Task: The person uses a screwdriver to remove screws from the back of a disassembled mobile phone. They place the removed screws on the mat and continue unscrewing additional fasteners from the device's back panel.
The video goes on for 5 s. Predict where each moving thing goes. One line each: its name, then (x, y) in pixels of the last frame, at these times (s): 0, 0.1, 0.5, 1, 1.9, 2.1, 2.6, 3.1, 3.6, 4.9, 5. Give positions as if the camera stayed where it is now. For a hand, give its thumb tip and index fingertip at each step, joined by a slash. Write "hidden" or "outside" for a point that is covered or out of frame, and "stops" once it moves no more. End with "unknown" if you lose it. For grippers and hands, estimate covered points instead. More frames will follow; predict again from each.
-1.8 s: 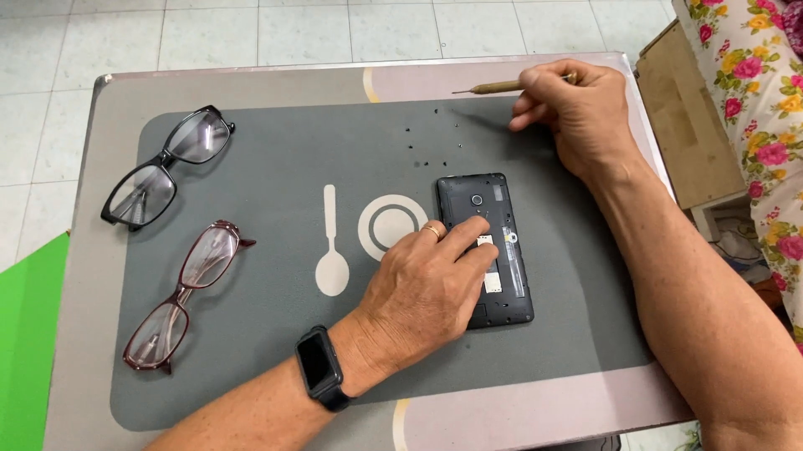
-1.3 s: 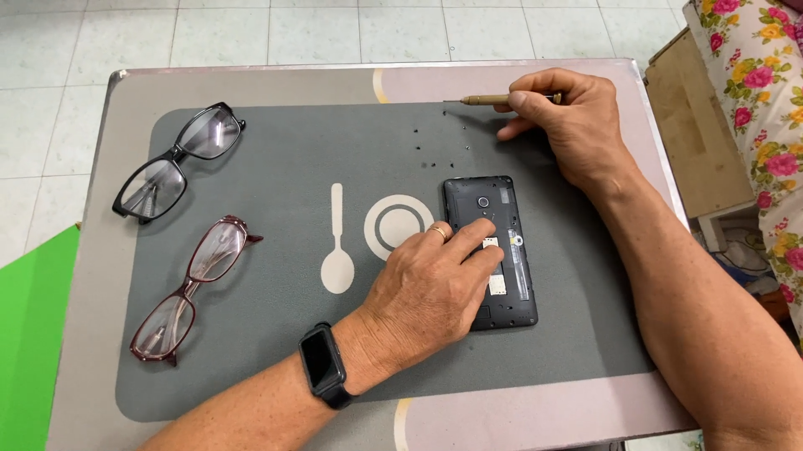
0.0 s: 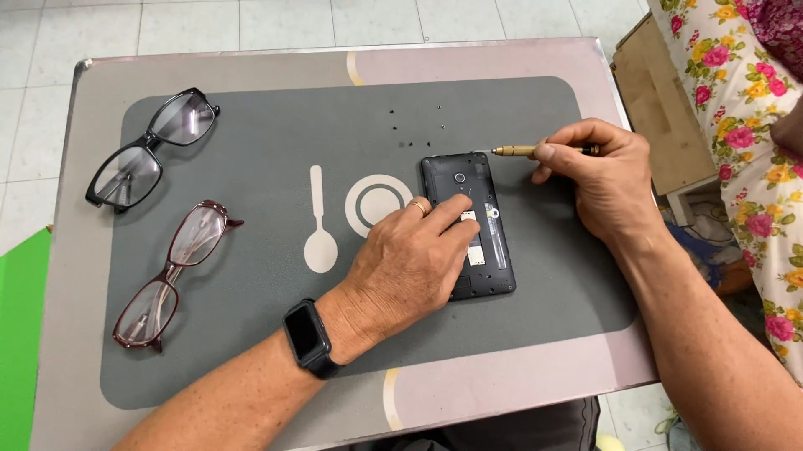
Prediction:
right hand: (536, 148)/(547, 147) (533, 150)/(546, 150) (535, 154)/(547, 150) (532, 155)/(541, 148) (533, 151)/(536, 151) (534, 151)/(538, 147) (534, 148)/(535, 149) (530, 176)/(534, 155) (534, 167)/(533, 166) (535, 163)/(534, 176) (537, 163)/(534, 175)

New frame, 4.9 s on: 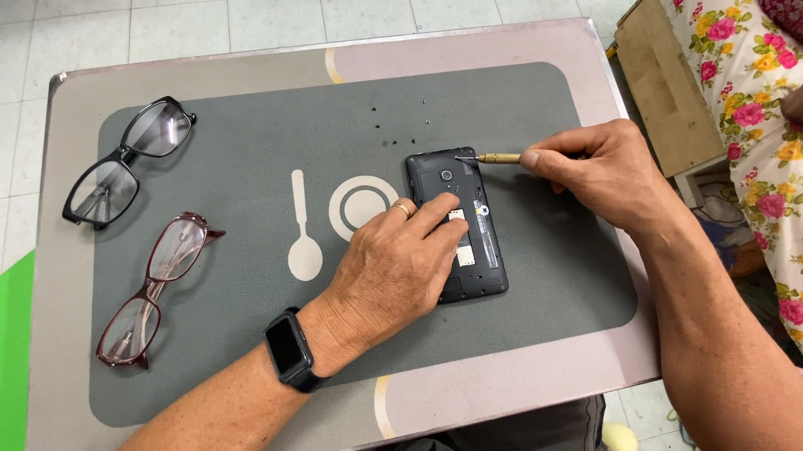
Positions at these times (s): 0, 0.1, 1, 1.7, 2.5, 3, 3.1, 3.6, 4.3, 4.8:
brass precision screwdriver: (522, 158) (522, 158) (502, 134) (493, 106) (509, 111) (509, 111) (510, 110) (511, 111) (486, 115) (488, 114)
left hand: (440, 241)/(450, 235) (441, 241)/(451, 233) (436, 240)/(451, 233) (437, 237)/(454, 224) (440, 235)/(453, 228) (444, 234)/(452, 228) (444, 235)/(454, 229) (443, 238)/(456, 227) (443, 238)/(462, 219) (441, 238)/(461, 219)
right hand: (525, 154)/(526, 169) (527, 155)/(526, 167) (515, 130)/(511, 148) (486, 106)/(470, 44) (498, 93)/(505, 58) (506, 92)/(506, 63) (504, 94)/(505, 60) (505, 102)/(504, 55) (458, 111)/(452, 54) (476, 108)/(453, 51)

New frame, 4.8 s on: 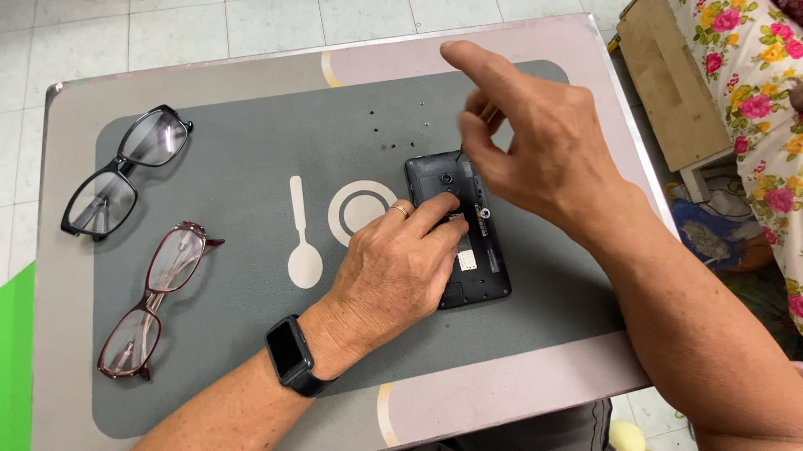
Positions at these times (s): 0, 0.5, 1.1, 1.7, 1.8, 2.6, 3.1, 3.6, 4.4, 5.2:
right hand: (475, 110)/(449, 54) (482, 134)/(441, 54) (465, 101)/(456, 75) (473, 125)/(443, 83) (486, 135)/(433, 91) (477, 137)/(439, 80) (464, 123)/(452, 75) (465, 127)/(441, 83) (460, 122)/(458, 73) (486, 142)/(443, 69)

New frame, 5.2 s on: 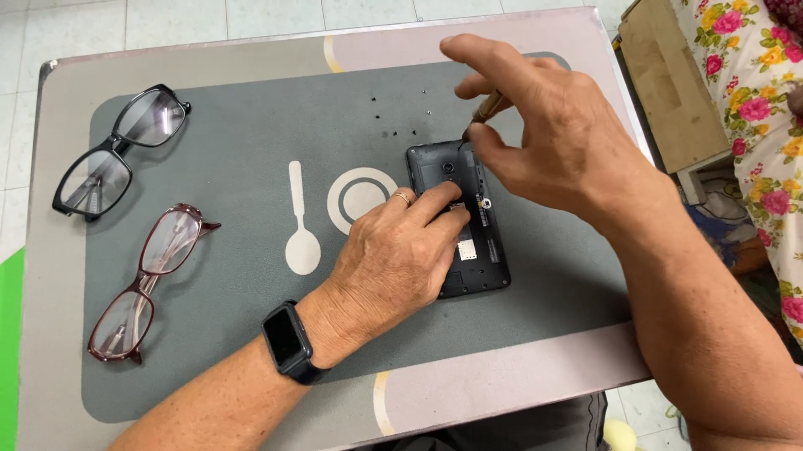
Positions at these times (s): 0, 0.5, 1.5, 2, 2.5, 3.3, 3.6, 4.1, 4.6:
brass precision screwdriver: (489, 105) (491, 105) (486, 112) (473, 94) (483, 88) (481, 92) (482, 92) (483, 92) (477, 100)
right hand: (490, 130)/(450, 52) (476, 109)/(453, 60) (482, 121)/(446, 66) (477, 106)/(424, 54) (467, 82)/(455, 42) (461, 95)/(448, 41) (461, 94)/(449, 43) (454, 94)/(452, 44) (488, 112)/(430, 62)

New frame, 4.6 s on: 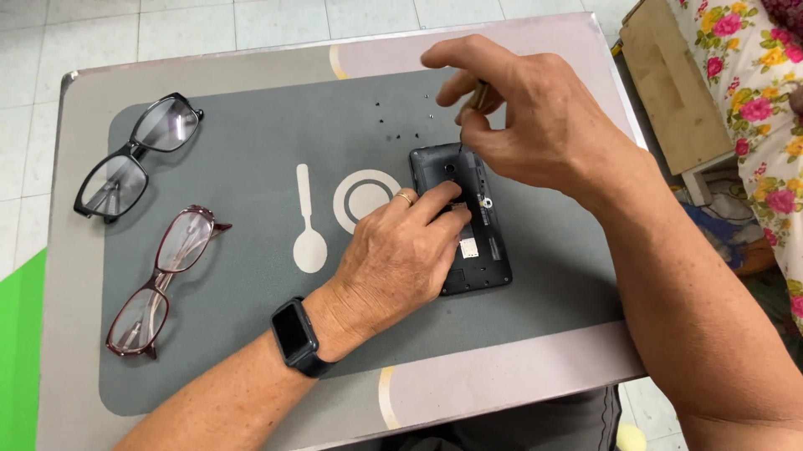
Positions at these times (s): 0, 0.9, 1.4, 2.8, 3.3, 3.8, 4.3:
left hand: (442, 230)/(462, 214) (445, 231)/(463, 213) (446, 230)/(464, 214) (408, 185)/(415, 178) (406, 191)/(413, 178) (408, 203)/(417, 187) (408, 206)/(417, 196)
right hand: (488, 114)/(431, 66) (473, 105)/(441, 65) (454, 104)/(438, 60) unknown

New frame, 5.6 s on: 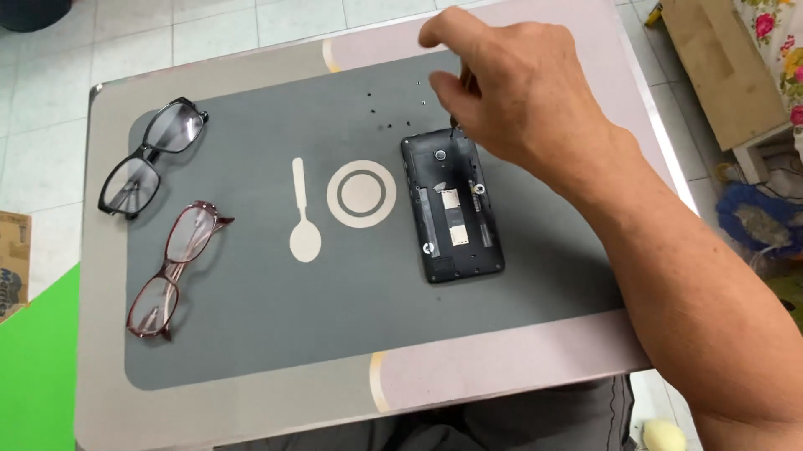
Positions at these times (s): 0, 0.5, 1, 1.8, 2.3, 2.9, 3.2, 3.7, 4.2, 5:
right hand: (453, 73)/(436, 43) (460, 75)/(442, 47) (475, 91)/(416, 59) (471, 89)/(419, 53) (457, 86)/(429, 57) (471, 81)/(439, 45) (465, 76)/(442, 43) (478, 96)/(428, 51) (466, 96)/(421, 58) (457, 95)/(420, 56)

